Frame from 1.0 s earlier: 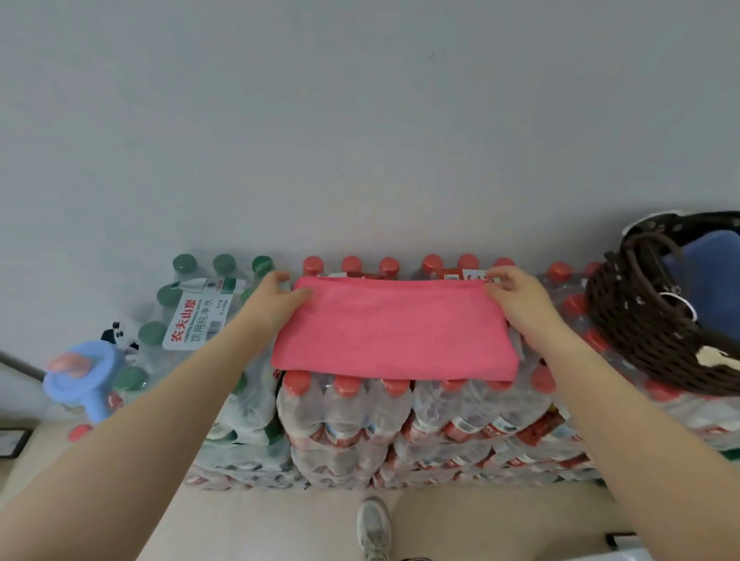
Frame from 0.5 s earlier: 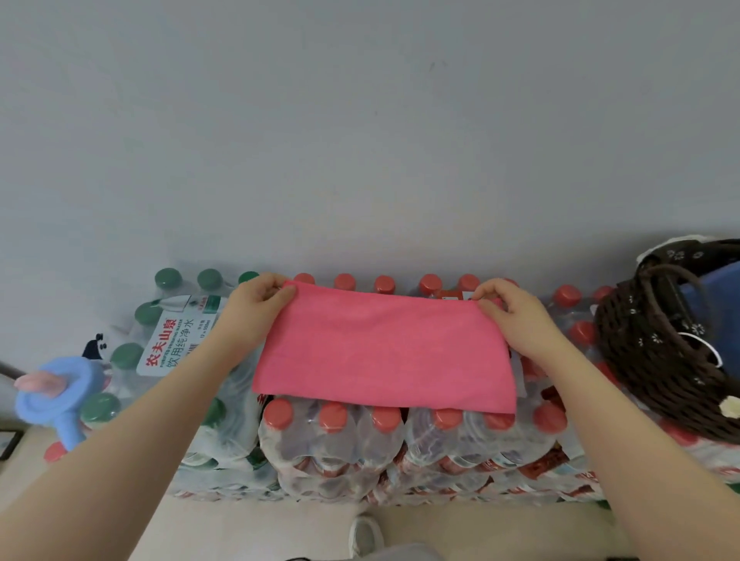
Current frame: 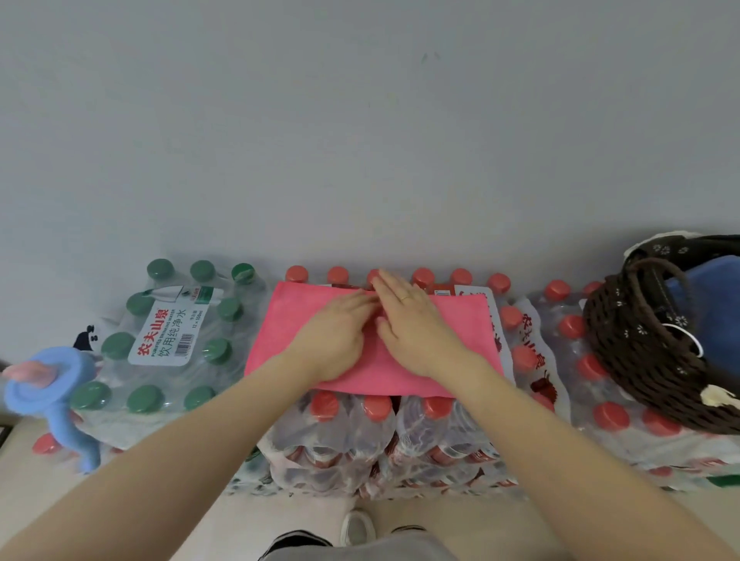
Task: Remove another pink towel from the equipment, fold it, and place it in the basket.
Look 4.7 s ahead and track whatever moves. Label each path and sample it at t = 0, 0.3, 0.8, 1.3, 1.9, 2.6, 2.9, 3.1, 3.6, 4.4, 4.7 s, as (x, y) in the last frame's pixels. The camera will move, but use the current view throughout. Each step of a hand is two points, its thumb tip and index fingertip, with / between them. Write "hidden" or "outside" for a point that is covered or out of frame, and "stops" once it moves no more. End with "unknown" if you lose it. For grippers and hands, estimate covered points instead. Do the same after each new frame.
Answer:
pink towel: (376, 342) (379, 344) (372, 339) (355, 338) (330, 335) (314, 323) (305, 323) (324, 332) (346, 330) (337, 329) (334, 333)
left hand: (364, 327)/(379, 298) (382, 361)/(361, 287) (478, 383)/(459, 304) (364, 346)/(374, 295) (293, 315)/(288, 331) (265, 287)/(260, 282) (265, 284)/(260, 276) (318, 284)/(311, 275) (354, 335)/(366, 311) (311, 375)/(338, 282) (294, 378)/(337, 288)
right hand: (378, 315)/(376, 274) (431, 324)/(449, 286) (467, 331)/(470, 343) (385, 308)/(391, 315) (344, 324)/(354, 294) (292, 314)/(324, 280) (287, 313)/(309, 283) (313, 280)/(313, 280) (352, 341)/(368, 310) (306, 347)/(339, 311) (289, 393)/(346, 325)

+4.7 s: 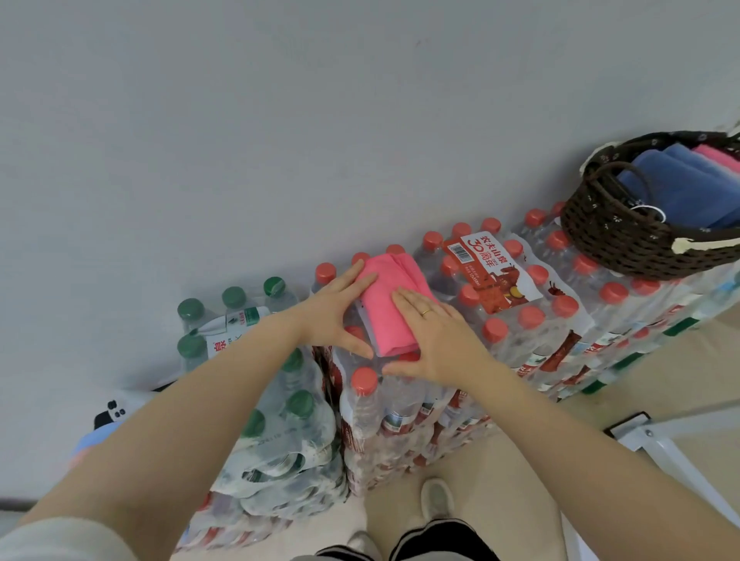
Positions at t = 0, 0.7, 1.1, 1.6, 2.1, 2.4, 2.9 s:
pink towel: (393, 303) (533, 215) (683, 137) (662, 188) (660, 196) (627, 201) (672, 211)
left hand: (373, 354)/(375, 267) (485, 230)/(480, 209) (661, 123)/(646, 113) (655, 173)/(634, 172) (661, 195)/(627, 191) (666, 219)/(611, 218) (727, 218)/(676, 177)
right hand: (384, 362)/(397, 294) (565, 216)/(564, 201) (714, 139)/(716, 122) (687, 195)/(691, 125) (656, 208)/(631, 175) (635, 227)/(611, 195) (683, 197)/(693, 150)

